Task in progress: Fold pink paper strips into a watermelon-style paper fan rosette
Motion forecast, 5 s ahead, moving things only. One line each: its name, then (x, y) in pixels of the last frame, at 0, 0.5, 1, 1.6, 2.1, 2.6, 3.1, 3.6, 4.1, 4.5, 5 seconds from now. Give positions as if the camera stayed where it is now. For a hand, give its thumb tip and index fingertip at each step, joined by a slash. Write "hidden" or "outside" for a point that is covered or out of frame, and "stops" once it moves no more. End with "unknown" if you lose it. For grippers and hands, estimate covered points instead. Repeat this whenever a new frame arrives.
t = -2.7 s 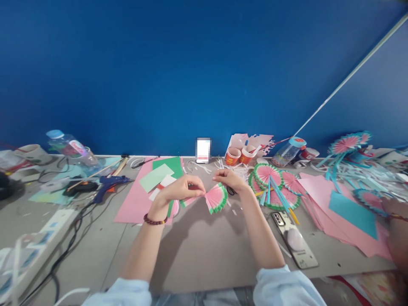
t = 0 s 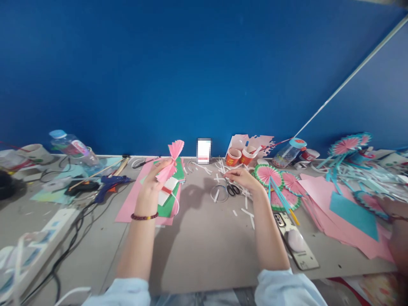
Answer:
pink and green pleated paper fan: (183, 163) (198, 169) (201, 171) (204, 172) (204, 172) (205, 171) (203, 170) (207, 176) (212, 211) (207, 192) (203, 176)
thin white string: (224, 174) (201, 173) (202, 174) (203, 171) (203, 171) (205, 170) (206, 172) (212, 180) (214, 193) (211, 183) (207, 181)
right hand: (225, 176)/(224, 178) (202, 181)/(199, 172) (204, 176)/(203, 179) (205, 171)/(210, 179) (205, 171)/(209, 178) (207, 171)/(209, 174) (209, 172)/(208, 175) (212, 178)/(219, 180) (218, 191)/(217, 192) (215, 181)/(216, 185) (209, 182)/(208, 185)

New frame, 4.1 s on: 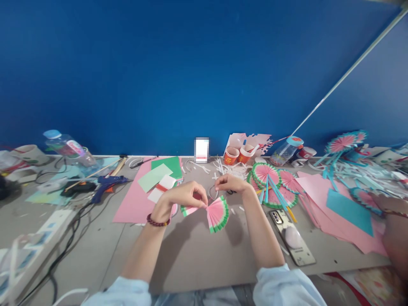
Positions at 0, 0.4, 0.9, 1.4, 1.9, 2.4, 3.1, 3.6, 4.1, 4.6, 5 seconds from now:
pink and green pleated paper fan: (209, 210) (204, 191) (200, 175) (195, 170) (203, 186) (211, 204) (201, 176) (197, 170) (197, 168) stops
thin white string: (212, 192) (209, 182) (205, 180) (203, 174) (203, 176) (210, 190) (203, 179) (201, 176) (202, 171) stops
left hand: (205, 206)/(206, 209) (200, 190)/(201, 194) (199, 177)/(200, 178) (196, 171)/(195, 172) unknown
right hand: (216, 190)/(215, 191) (213, 180)/(214, 184) (206, 181)/(205, 184) (209, 179)/(208, 182) (208, 179)/(208, 182) (212, 184)/(212, 186) (203, 180)/(202, 184) (203, 179)/(199, 181) (207, 176)/(203, 176) (208, 174)/(206, 174) (208, 174)/(207, 175)

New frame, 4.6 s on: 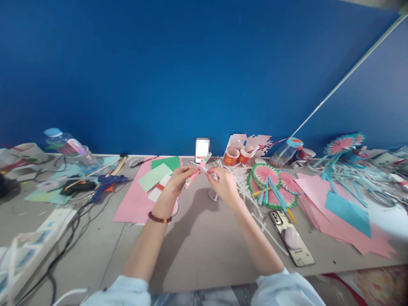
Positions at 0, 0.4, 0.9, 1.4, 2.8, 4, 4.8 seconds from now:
pink and green pleated paper fan: (199, 168) (196, 167) (210, 194) (214, 199) (200, 169) (200, 170) (208, 192)
thin white string: (204, 170) (203, 169) (208, 186) (211, 187) (203, 174) (206, 170) (212, 187)
left hand: (200, 170)/(200, 173) (199, 170)/(200, 169) (208, 192)/(206, 194) (213, 199)/(211, 194) (200, 168)/(201, 170) (200, 171)/(199, 166) unknown
right hand: (209, 174)/(206, 174) (209, 174)/(207, 175) (210, 181)/(210, 184) (214, 182)/(214, 185) (206, 180)/(202, 179) (212, 176)/(208, 176) (216, 190)/(213, 190)

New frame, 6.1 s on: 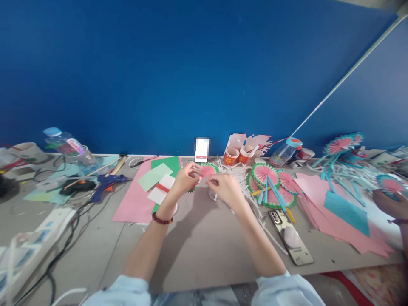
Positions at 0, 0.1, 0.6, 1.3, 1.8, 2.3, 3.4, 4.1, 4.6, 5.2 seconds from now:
pink and green pleated paper fan: (203, 175) (202, 173) (201, 170) (201, 170) (207, 183) (212, 207) (200, 172) (198, 168) (204, 179) (210, 213)
thin white string: (205, 181) (204, 179) (204, 176) (205, 172) (210, 180) (213, 192) (199, 177) (201, 170) (205, 178) hidden
left hand: (198, 179)/(200, 170) (198, 177)/(198, 168) (199, 174)/(197, 164) (200, 173)/(198, 160) (205, 186)/(205, 172) (203, 203)/(212, 198) (194, 177)/(194, 171) (197, 171)/(190, 165) (203, 180)/(202, 171) (201, 208)/(215, 197)
right hand: (210, 182)/(209, 187) (210, 181)/(207, 184) (207, 180)/(206, 183) (207, 177)/(207, 179) (209, 185)/(208, 185) (216, 196)/(214, 196) (205, 177)/(202, 179) (204, 173)/(202, 174) (205, 178)/(205, 179) (209, 201)/(207, 200)

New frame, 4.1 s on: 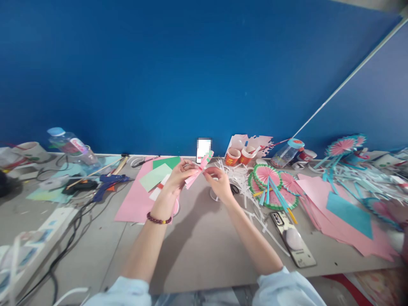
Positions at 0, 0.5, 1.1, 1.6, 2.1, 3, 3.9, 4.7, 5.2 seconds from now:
pink and green pleated paper fan: (200, 168) (206, 179) (213, 214) (207, 197) (201, 174) (202, 171) (203, 173) (199, 168) (201, 171)
thin white string: (203, 171) (207, 179) hidden hidden hidden hidden hidden hidden hidden
left hand: (199, 171)/(192, 166) (205, 181)/(204, 172) (203, 209)/(217, 198) (199, 195)/(207, 189) (195, 179)/(197, 170) (202, 174)/(202, 169) (203, 172)/(202, 173) (198, 170)/(199, 170) (199, 167)/(202, 168)
right hand: (206, 174)/(204, 175) (207, 178)/(207, 180) (211, 202)/(209, 201) (206, 188)/(207, 190) (205, 179)/(203, 181) (207, 172)/(207, 174) (207, 172)/(207, 173) (210, 169)/(209, 168) (207, 174)/(206, 171)

